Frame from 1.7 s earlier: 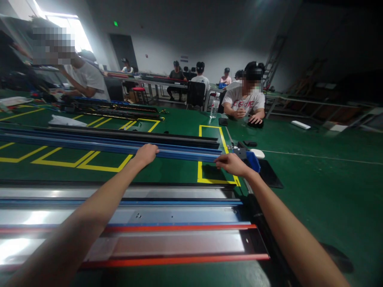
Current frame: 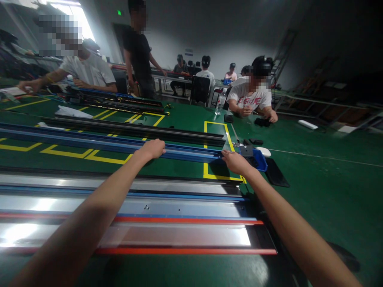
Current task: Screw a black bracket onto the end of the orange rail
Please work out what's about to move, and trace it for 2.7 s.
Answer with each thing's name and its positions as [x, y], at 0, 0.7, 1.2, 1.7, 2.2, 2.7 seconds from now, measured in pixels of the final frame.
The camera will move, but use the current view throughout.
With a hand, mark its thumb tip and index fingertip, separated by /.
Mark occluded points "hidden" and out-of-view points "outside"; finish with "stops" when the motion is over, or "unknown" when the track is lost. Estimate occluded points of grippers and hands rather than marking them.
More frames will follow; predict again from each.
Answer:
blue metal rail: [114, 144] [112, 150] [107, 155] [107, 160] [112, 164] [110, 167]
left hand: [164, 151]/[162, 152] [165, 156]/[162, 155] [165, 162]/[160, 159] [160, 164]/[158, 163] [161, 170]/[157, 167] [157, 171]/[155, 171]
right hand: [224, 158]/[221, 155] [225, 161]/[224, 154] [226, 163]/[222, 158] [227, 168]/[223, 162] [228, 173]/[224, 165] [234, 173]/[225, 168]

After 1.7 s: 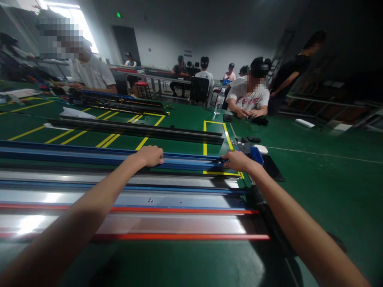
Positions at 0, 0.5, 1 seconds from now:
left hand: [161, 161]/[159, 161] [163, 166]/[158, 164] [158, 168]/[156, 168]

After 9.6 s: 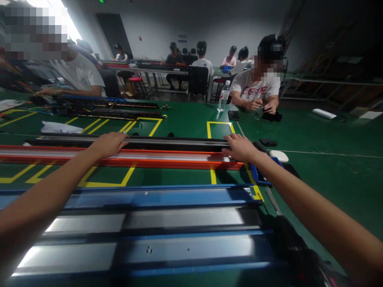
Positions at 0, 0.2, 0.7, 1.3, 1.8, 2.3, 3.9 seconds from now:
black metal rail: [133, 143] [132, 143] [130, 142] [127, 136] [117, 131] [102, 140] [104, 208]
right hand: [224, 149]/[225, 139] [213, 149]/[215, 138] [211, 150]/[214, 141] [212, 145]/[216, 136] [219, 143]/[222, 131] [224, 153]/[231, 138] [245, 231]/[249, 195]

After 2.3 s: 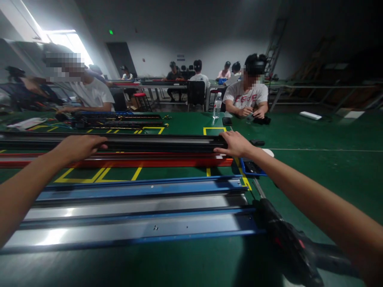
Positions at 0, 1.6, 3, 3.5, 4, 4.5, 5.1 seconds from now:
black metal rail: [119, 143] [121, 197] [129, 264] [140, 259] [148, 257] stops
orange metal rail: [119, 160] [119, 160] [119, 160] [119, 160] [119, 160] [129, 160] [132, 155]
right hand: [214, 149]/[220, 138] [228, 202]/[232, 178] [248, 277]/[238, 233] [241, 271]/[234, 234] [226, 181]/[226, 162] [214, 155]/[218, 154] [215, 150]/[217, 149]

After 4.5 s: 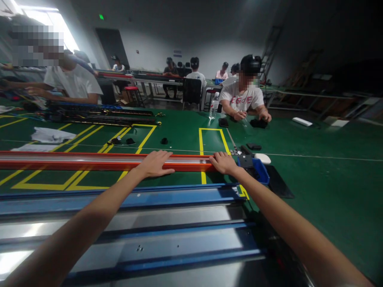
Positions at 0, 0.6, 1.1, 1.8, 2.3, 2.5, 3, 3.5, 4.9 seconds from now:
blue metal rail: [132, 198] [132, 198] [132, 198] [132, 198] [132, 198] [108, 221] [109, 217] [106, 216] [108, 195]
orange metal rail: [113, 162] [118, 156] [120, 152] [116, 152] [111, 152] stops
left hand: [174, 170]/[172, 155] [176, 162]/[172, 151] [175, 159]/[171, 148] [177, 160]/[177, 147] [177, 199]/[175, 185] [178, 204]/[175, 185] [176, 198]/[178, 185] [178, 201]/[180, 184] [178, 187]/[177, 173]
right hand: [210, 160]/[214, 158] [210, 154]/[212, 152] [209, 150]/[212, 150] [206, 147]/[212, 141] [214, 186]/[218, 186] [214, 188]/[219, 187] [214, 186]/[215, 180] [214, 183]/[213, 173] [212, 177]/[215, 175]

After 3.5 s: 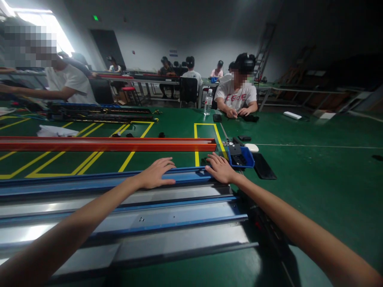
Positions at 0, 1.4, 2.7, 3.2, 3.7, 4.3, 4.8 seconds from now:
blue metal rail: [114, 183] [113, 171] [113, 161] [117, 158] [118, 158] [120, 156] [124, 154]
left hand: [174, 182]/[176, 169] [174, 172]/[173, 161] [173, 165]/[173, 155] [174, 162]/[173, 153] [173, 161]/[175, 150] [173, 159]/[175, 144] [173, 157]/[175, 144]
right hand: [205, 167]/[205, 160] [204, 163]/[208, 162] [204, 157]/[206, 156] [203, 155]/[206, 155] [200, 154]/[202, 143] [199, 153]/[201, 142] [198, 151]/[200, 142]

